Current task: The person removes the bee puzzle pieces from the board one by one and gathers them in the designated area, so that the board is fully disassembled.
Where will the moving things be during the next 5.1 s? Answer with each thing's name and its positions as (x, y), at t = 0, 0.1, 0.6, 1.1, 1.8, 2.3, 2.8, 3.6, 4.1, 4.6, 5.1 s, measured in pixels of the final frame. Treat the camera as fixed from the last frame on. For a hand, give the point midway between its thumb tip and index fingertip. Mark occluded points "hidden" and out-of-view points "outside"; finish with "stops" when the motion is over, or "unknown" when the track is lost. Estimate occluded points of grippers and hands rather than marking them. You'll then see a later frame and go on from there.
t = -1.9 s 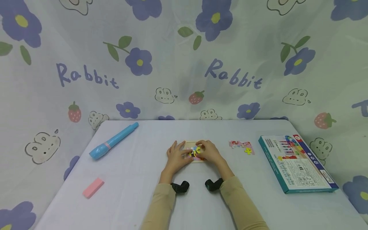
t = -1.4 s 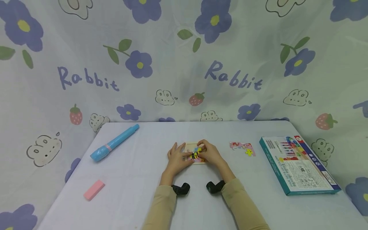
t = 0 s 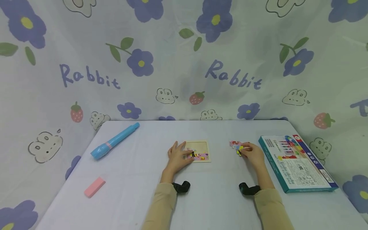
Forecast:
puzzle piece with white wing and black patch: (193, 153) (193, 153) (193, 153) (193, 153) (193, 153) (193, 153) (191, 153) (191, 149) (203, 147) (219, 146) (229, 150)
right hand: (240, 149) (241, 149) (244, 150) (244, 150) (230, 144) (199, 147) (189, 152) (191, 148) (203, 145) (219, 146) (230, 150)

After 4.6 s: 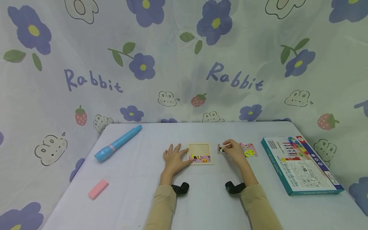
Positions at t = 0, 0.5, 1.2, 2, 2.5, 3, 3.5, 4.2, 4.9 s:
puzzle piece with white wing and black patch: (221, 148) (231, 151) (235, 153) stops
pink corner puzzle piece with orange flower: (206, 160) (206, 160) (206, 160) (206, 160) (206, 160) (206, 159) (206, 159) (224, 156) (247, 159)
right hand: (221, 148) (233, 152) (236, 153) (231, 150) (215, 150) (205, 157) (203, 159) (222, 152) (246, 156)

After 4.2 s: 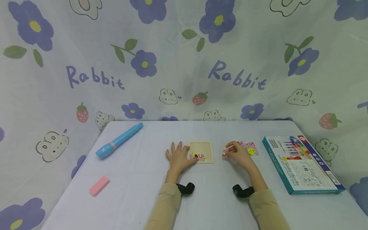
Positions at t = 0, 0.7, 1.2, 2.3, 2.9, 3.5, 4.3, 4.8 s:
pink corner puzzle piece with orange flower: (225, 154) (248, 158) (251, 160) (253, 159) stops
pink edge puzzle piece with bee legs: (202, 158) (202, 158) (202, 158) (202, 158) (202, 158) (201, 157) (203, 154) (213, 153)
right hand: (223, 151) (247, 155) (252, 159) (253, 158) (237, 150) (198, 158) (200, 157) (212, 154)

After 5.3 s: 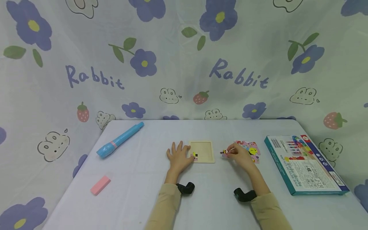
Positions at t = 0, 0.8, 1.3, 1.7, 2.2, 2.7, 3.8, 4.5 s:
pink edge puzzle piece with bee legs: (225, 153) (243, 158) (247, 158) (248, 159) (246, 159) hidden (249, 160) (249, 160)
right hand: (225, 154) (243, 159) (249, 160) (250, 160) (247, 156) (223, 148) (196, 154) (191, 157)

